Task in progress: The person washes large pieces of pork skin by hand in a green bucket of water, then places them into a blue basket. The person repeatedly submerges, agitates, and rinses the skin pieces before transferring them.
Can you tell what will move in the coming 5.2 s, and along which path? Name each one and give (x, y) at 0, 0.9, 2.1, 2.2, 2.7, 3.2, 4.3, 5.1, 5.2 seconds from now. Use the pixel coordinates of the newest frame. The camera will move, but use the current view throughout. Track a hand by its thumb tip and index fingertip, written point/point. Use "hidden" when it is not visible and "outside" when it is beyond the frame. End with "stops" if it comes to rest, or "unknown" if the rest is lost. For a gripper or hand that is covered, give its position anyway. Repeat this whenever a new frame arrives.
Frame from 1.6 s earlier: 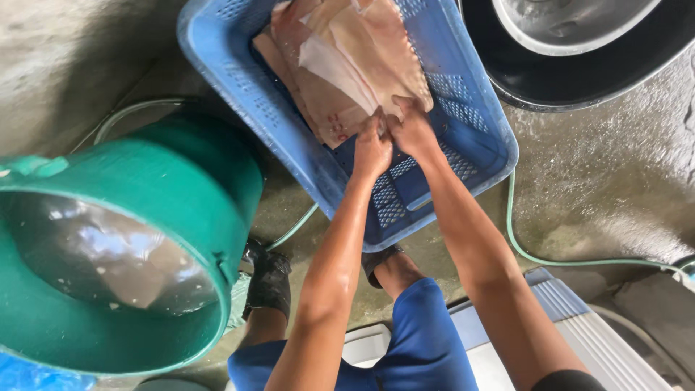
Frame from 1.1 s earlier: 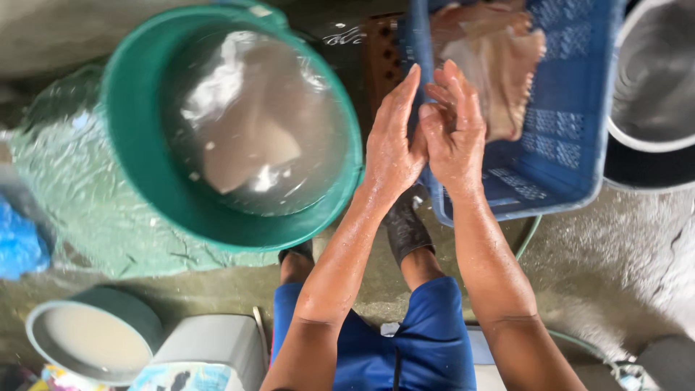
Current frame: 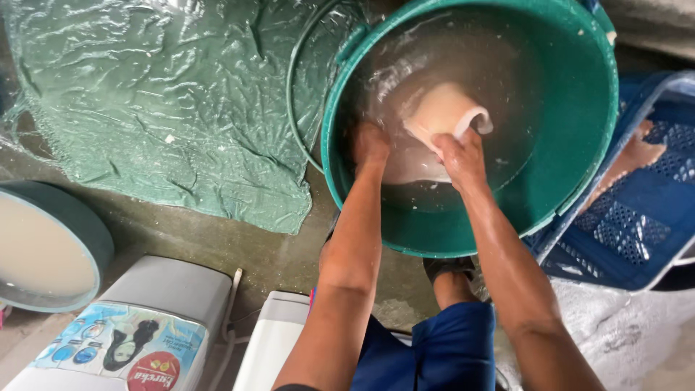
bunch of plain pale pork skin pieces: (443, 122) (455, 109) (453, 129) (454, 118) (431, 133) (430, 128) (427, 122) (524, 173) (549, 182)
left hand: (375, 128)/(366, 115) (429, 131)/(430, 126) (398, 119)/(394, 121) (397, 138)/(395, 138) (381, 152)/(371, 154) (402, 178)/(394, 167) (429, 184)/(429, 153) (473, 215)/(469, 165) (486, 236)/(488, 172)
right hand: (440, 139)/(441, 134) (454, 114)/(472, 69) (478, 116)/(507, 98) (496, 112)/(519, 94) (433, 144)/(433, 136) (418, 196)/(435, 154) (419, 160)/(432, 133) (541, 201)/(527, 174) (581, 200)/(556, 176)

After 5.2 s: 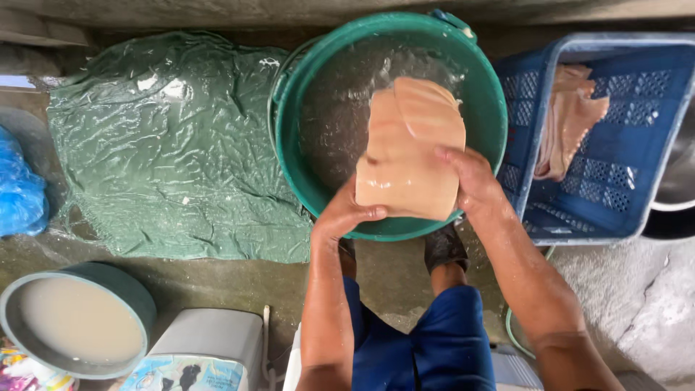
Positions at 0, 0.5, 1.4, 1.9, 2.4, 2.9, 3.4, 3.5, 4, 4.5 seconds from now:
bunch of plain pale pork skin pieces: (413, 150) (418, 188) (596, 170) (590, 126) (499, 145) (500, 151) (542, 164) stops
left hand: (384, 207)/(375, 163) (404, 198)/(399, 177) (568, 192)/(563, 174) (569, 154)/(559, 137) (499, 208)/(486, 184) (508, 184)/(510, 163) (537, 164)/(545, 134) (524, 164)/(531, 129) (370, 181)/(357, 156) (345, 178)/(327, 167)
right hand: (441, 151)/(426, 144) (449, 198)/(460, 171) (616, 189)/(632, 170) (605, 148)/(618, 131) (505, 181)/(517, 168) (504, 176)/(515, 167) (541, 156)/(554, 136) (527, 152)/(542, 129) (386, 164)/(400, 148) (368, 160)/(374, 149)

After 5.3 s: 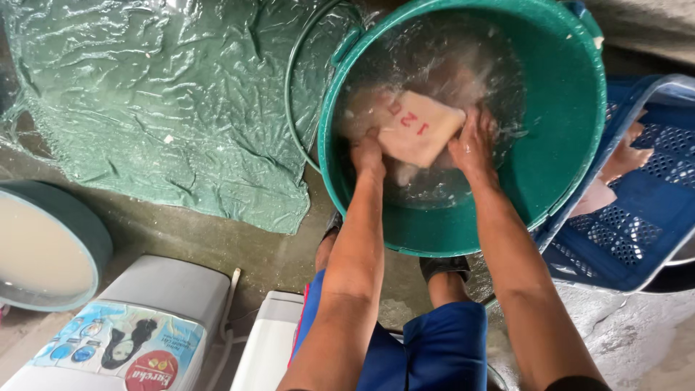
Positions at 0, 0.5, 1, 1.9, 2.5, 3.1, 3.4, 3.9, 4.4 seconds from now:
bunch of pork skin pieces stamped 1205: (413, 125) (408, 114) (421, 149) (431, 125) (509, 185) (462, 120) (431, 134) (433, 153) (564, 167)
left hand: (374, 125)/(369, 130) (388, 129)/(395, 116) (405, 139)/(409, 135) (435, 151)/(429, 148) (446, 242)/(452, 213) (440, 101)/(434, 112) (406, 127)/(402, 133) (413, 142)/(411, 152) (471, 218)/(461, 203)
right hand: (447, 133)/(462, 107) (439, 97)/(439, 97) (479, 110)/(474, 108) (460, 124)/(459, 121) (559, 215)/(578, 174) (483, 144)/(506, 106) (441, 146)/(448, 131) (454, 173)/(452, 145) (654, 213)/(650, 152)

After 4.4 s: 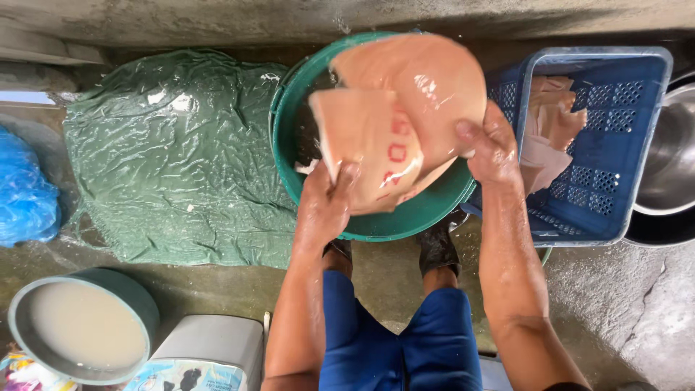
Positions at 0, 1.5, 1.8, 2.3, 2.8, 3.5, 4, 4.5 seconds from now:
bunch of pork skin pieces stamped 1205: (393, 122) (396, 135) (384, 128) (387, 141) (517, 149) (631, 221) (659, 135) (529, 126)
left hand: (352, 169)/(354, 167) (370, 106)/(367, 109) (380, 153)/(364, 158) (383, 157)/(363, 146) (511, 183)/(481, 134) (630, 249)/(598, 203) (643, 165)/(612, 129) (517, 174)/(516, 149)
right hand: (459, 128)/(452, 97) (428, 137)/(429, 118) (397, 154)/(407, 142) (409, 145)/(419, 134) (551, 162)/(559, 137) (668, 234)/(663, 219) (693, 156)/outside (541, 179)/(549, 161)

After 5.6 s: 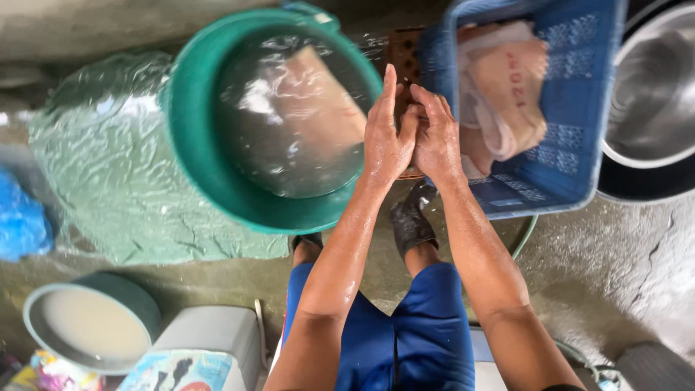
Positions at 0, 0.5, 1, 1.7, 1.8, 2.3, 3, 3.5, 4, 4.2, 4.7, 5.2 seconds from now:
pork skin piece stamped 2205: (320, 103) (338, 113) (321, 166) (325, 154) (315, 156) (297, 170) (311, 186) (298, 191) (325, 152) (318, 158) (327, 160) (323, 151)
left hand: (411, 116)/(390, 72) (317, 161)/(299, 152) (317, 166)/(323, 165) (331, 175)/(307, 151) (317, 162)/(286, 149) (279, 153)/(293, 154) (307, 168)/(320, 170) (311, 195)/(321, 187) (324, 174)/(323, 177) (317, 166)/(316, 171) stops
right hand: (413, 116)/(418, 88) (365, 131)/(384, 104) (351, 177)/(349, 158) (362, 154)/(356, 147) (354, 171)/(347, 162) (327, 188)/(325, 175) (343, 151)/(329, 163) (354, 144)/(310, 155) (346, 154)/(349, 151) (353, 154)/(361, 146) (374, 148)/(382, 144) (385, 110)/(386, 100)

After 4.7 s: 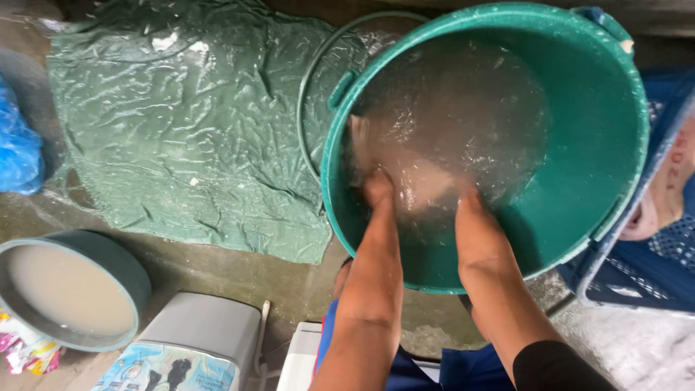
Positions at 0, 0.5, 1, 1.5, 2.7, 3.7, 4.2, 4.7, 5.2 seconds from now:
pork skin piece stamped 2205: (402, 168) (394, 155) (413, 159) (393, 156) hidden hidden hidden hidden hidden
pork skin piece with red streaks: hidden (476, 126) (469, 115) (504, 158) (418, 181) (491, 187) outside (663, 295) (687, 212)
left hand: (380, 168)/(375, 171) (376, 167)/(373, 170) (387, 169)/(384, 171) (382, 162)/(379, 164) (406, 171)/(397, 173) (468, 196)/(463, 168) outside/(652, 272) (656, 288)/(627, 244) (688, 223)/(674, 183)
right hand: (447, 162)/(454, 159) (508, 135)/(511, 124) (461, 139)/(481, 132) (520, 218)/(531, 204) (426, 155)/(427, 152) (550, 210)/(543, 175) outside outside outside

